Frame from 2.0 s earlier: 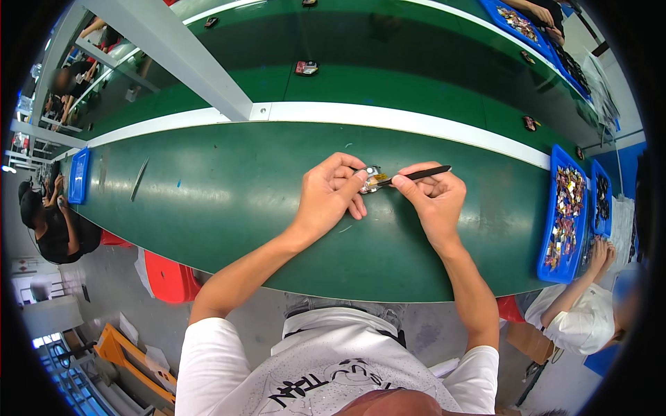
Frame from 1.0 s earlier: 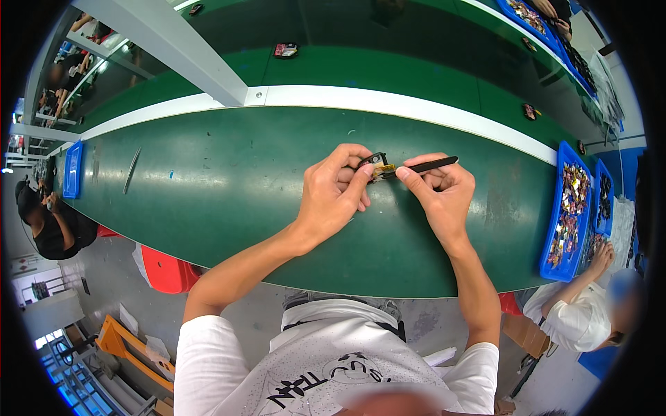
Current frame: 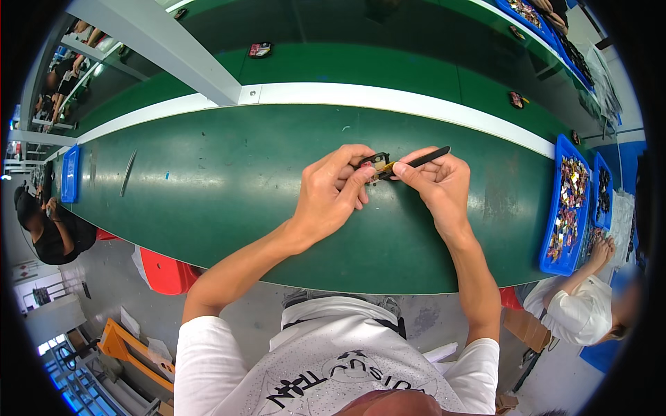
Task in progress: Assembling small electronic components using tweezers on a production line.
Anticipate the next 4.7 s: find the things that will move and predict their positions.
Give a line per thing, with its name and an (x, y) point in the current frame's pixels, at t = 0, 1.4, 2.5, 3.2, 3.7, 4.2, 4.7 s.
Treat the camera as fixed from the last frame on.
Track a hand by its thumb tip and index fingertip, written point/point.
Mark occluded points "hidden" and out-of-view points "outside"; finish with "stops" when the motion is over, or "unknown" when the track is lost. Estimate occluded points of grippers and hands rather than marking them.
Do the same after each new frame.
black tweezers: (415, 163) (419, 179) (414, 181) (415, 184) (422, 182) stops
left hand: (368, 170)/(371, 155) (361, 158)/(371, 150) (360, 160)/(367, 151) (361, 162)/(370, 151) (362, 168)/(374, 152) (357, 160)/(367, 149) (360, 160)/(370, 150)
right hand: (398, 167)/(401, 162) (393, 179)/(401, 174) stops

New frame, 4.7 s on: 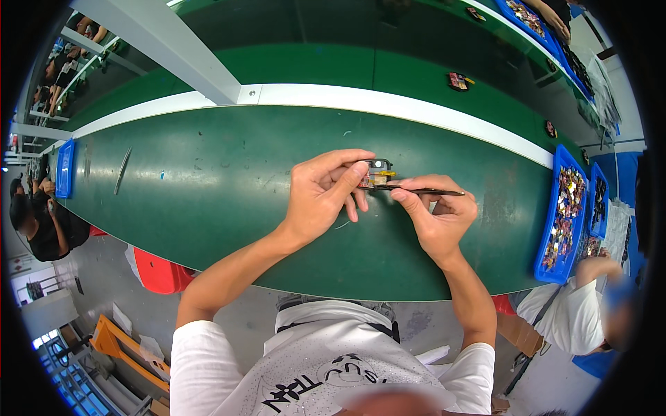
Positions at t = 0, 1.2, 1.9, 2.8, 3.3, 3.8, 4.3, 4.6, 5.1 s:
black tweezers: (421, 191) (421, 181) (422, 181) (421, 181) (420, 181) (413, 193) (416, 202) (419, 206) (413, 210)
small black electronic module with battery: (376, 174) (380, 177) (388, 180) (388, 180) (385, 180) (379, 176) (384, 182) stops
left hand: (361, 165)/(371, 156) (364, 173)/(376, 161) (365, 175)/(378, 167) (364, 174)/(375, 168) (362, 170)/(371, 168) (358, 166)/(368, 163) (362, 169)/(372, 167) (362, 172)/(372, 168) (368, 178)/(372, 162)
right hand: (394, 190)/(403, 183) (401, 181)/(405, 175) (400, 184)/(404, 177) (398, 183)/(402, 178) (396, 184)/(402, 178) (388, 194)/(398, 187) (389, 201)/(396, 198) (390, 203)/(396, 203) (385, 201)/(390, 202)

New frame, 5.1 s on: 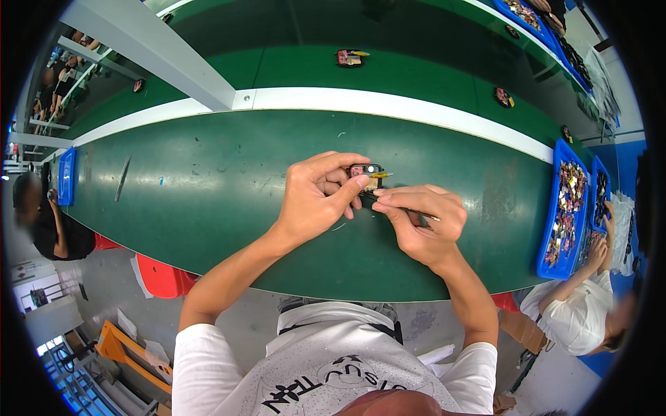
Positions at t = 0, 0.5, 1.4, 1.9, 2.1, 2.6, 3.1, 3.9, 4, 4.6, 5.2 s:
black tweezers: (408, 209) (418, 177) (407, 170) (416, 168) (416, 171) (414, 171) (415, 169) (422, 175) (422, 181) (421, 183) (416, 189)
small black electronic module with battery: (367, 179) (354, 106) (252, 47) stops
small black electronic module with battery: (351, 58) (351, 58) (320, 57) (365, 163) (370, 168) (373, 170) (378, 170) (382, 178) (381, 178) (379, 174) (374, 175)
left hand: (363, 178)/(367, 162) (343, 102)/(341, 97) (314, 53)/(301, 55) (352, 144)/(351, 144) (358, 155)/(358, 151) (363, 164)/(365, 153) (366, 165)/(367, 152) (366, 164)/(374, 158) (366, 164)/(374, 157) (363, 165)/(372, 154) (362, 164)/(368, 155)
right hand: (380, 201)/(384, 202) (392, 175)/(402, 170) (386, 170)/(395, 161) (397, 170)/(403, 164) (398, 173)/(403, 167) (396, 174)/(400, 167) (401, 171)/(400, 166) (401, 178)/(406, 170) (399, 183)/(405, 176) (396, 184)/(404, 180) (394, 188)/(404, 181)

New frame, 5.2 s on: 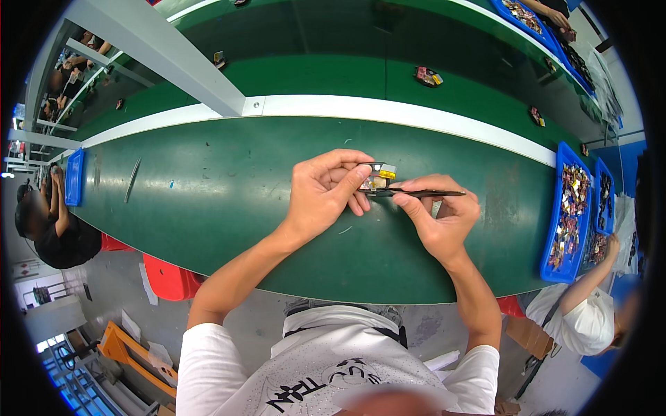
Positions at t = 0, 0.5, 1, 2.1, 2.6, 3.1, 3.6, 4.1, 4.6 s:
black tweezers: (418, 193) (415, 197) (411, 217) (402, 208) (407, 177) (404, 177) (416, 168) (409, 180) (413, 181)
small black electronic module with battery: (377, 179) (378, 181) (381, 183) (379, 183) (293, 54) (272, 59) stops
small black electronic module with battery: (428, 76) (428, 76) (428, 76) (428, 76) (428, 76) (370, 67) (373, 137) (367, 176) (368, 173)
left hand: (366, 169)/(372, 161) (368, 174)/(374, 163) (369, 175)/(374, 164) (369, 178)/(371, 165) (279, 51)/(270, 49) (359, 61)/(351, 60) (347, 119)/(347, 120) (359, 161)/(352, 163) (365, 170)/(358, 169)
right hand: (397, 192)/(406, 186) (392, 196)/(401, 192) (392, 205)/(389, 208) (383, 199)/(383, 199) (390, 176)/(399, 171) (386, 178)/(397, 173) (396, 171)/(403, 163) (393, 184)/(399, 173) (397, 181)/(405, 174)

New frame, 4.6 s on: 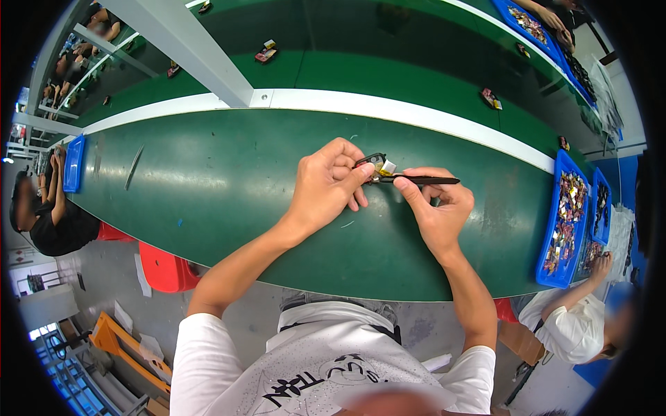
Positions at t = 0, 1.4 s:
left hand: (369, 167)/(362, 166) (375, 169)/(382, 165)

